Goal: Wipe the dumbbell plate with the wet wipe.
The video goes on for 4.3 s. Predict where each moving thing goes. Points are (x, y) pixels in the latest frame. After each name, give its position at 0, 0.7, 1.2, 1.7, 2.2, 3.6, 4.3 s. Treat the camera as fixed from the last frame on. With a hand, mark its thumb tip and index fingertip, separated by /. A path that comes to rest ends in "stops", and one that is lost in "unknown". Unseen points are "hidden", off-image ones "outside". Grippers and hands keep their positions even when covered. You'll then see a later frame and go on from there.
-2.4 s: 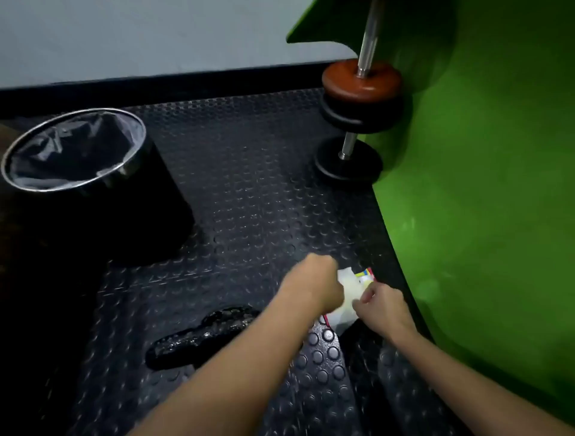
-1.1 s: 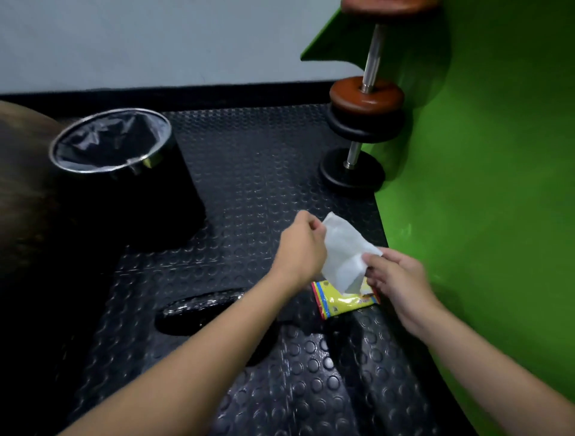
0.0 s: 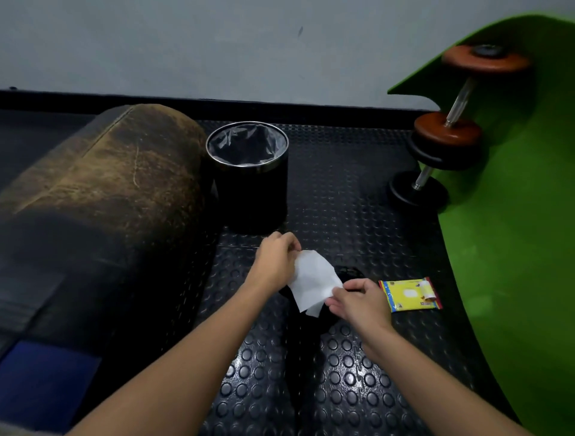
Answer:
white wet wipe: (314, 281) (305, 277) (299, 276) (300, 277) (289, 276) (280, 288) (281, 280)
left hand: (295, 249)/(299, 251) (297, 267)/(298, 264) (290, 264)/(291, 264) (287, 264)/(281, 284) (272, 267)/(283, 274) (280, 279)/(290, 281) (286, 268)/(290, 271)
right hand: (337, 291)/(342, 287) (346, 270)/(342, 261) (342, 270)/(342, 261) stops

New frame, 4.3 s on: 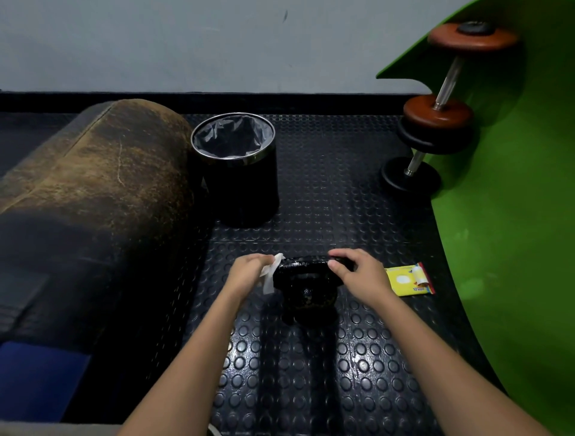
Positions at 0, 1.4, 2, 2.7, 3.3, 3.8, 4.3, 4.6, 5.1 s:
white wet wipe: (270, 271) (271, 282) (273, 282) (271, 282) (273, 275) (273, 275) (281, 258) stops
left hand: (274, 259)/(279, 262) (264, 278)/(268, 281) (269, 278)/(280, 278) (271, 269)/(278, 277) (266, 263)/(278, 268) (271, 260)/(281, 271) (275, 254)/(282, 258) (274, 258)/(284, 263) (277, 254)/(283, 266)

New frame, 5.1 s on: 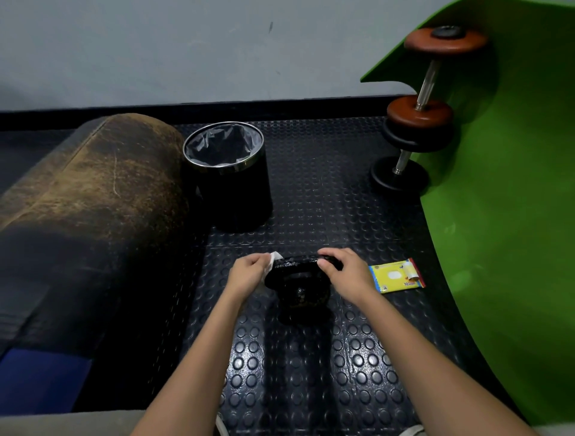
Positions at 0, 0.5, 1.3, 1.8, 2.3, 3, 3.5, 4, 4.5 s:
white wet wipe: (272, 261) (275, 260) (270, 262) (272, 264) (261, 278) (260, 279) (263, 276) stops
left hand: (269, 255)/(275, 267) (271, 253)/(263, 272) (265, 258)/(274, 268) (267, 259)/(263, 271) (256, 265)/(260, 282) (271, 256)/(268, 266) (266, 263)/(270, 273) (266, 263)/(278, 273) (265, 262)/(267, 278)

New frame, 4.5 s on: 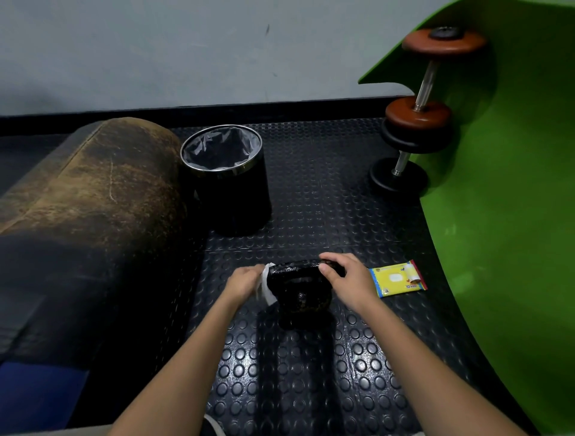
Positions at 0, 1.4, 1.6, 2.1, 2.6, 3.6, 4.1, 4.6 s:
white wet wipe: (267, 284) (267, 283) (267, 285) (268, 283) (273, 273) (280, 275) stops
left hand: (265, 268)/(267, 284) (268, 265)/(270, 282) (267, 269)/(266, 285) (269, 264)/(274, 285) (274, 261)/(273, 278) (272, 266)/(287, 267) (272, 266)/(281, 263) (278, 263)/(289, 257)

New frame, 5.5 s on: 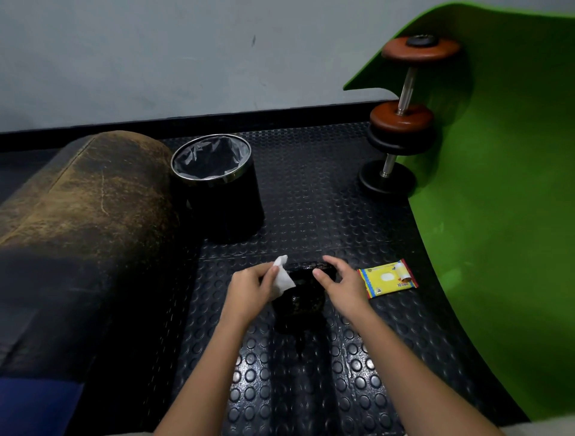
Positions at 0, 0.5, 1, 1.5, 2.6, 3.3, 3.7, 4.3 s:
white wet wipe: (281, 277) (292, 273) (290, 274) (288, 275) (279, 278) (282, 276) (276, 282) (282, 283)
left hand: (275, 265)/(280, 262) (286, 263)/(294, 258) (283, 262)/(293, 269) (281, 262)/(284, 276) (272, 260)/(263, 282) (277, 258)/(268, 279) (270, 262)/(264, 283) (276, 266)/(273, 287)
right hand: (315, 269)/(322, 256) (315, 270)/(322, 256) (317, 273)/(321, 257) (316, 275)/(329, 261) (299, 291)/(316, 283) (291, 288)/(318, 284) (288, 284)/(318, 280) (289, 289)/(310, 280)

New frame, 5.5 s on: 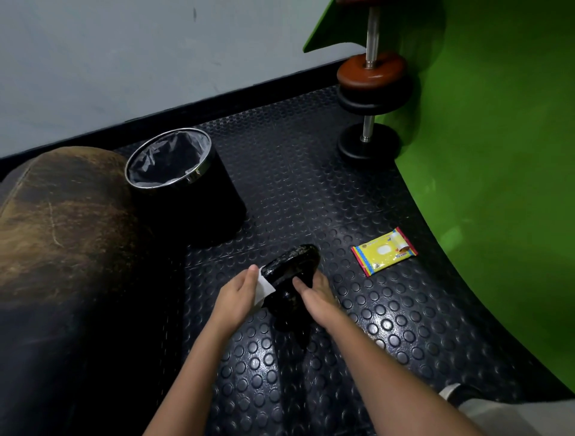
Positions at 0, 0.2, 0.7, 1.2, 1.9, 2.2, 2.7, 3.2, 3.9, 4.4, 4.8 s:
white wet wipe: (262, 288) (269, 285) (272, 283) (273, 282) (266, 274) (270, 264) (277, 264) (280, 262) (275, 271) (282, 263) (281, 262)
left hand: (255, 265)/(262, 285) (263, 261)/(270, 278) (266, 261)/(272, 280) (267, 261)/(271, 282) (264, 277)/(263, 261) (278, 279)/(273, 260) (281, 274)/(278, 258) (284, 273)/(281, 262) (277, 277)/(277, 264) (284, 269)/(284, 267) (282, 266)/(284, 259)

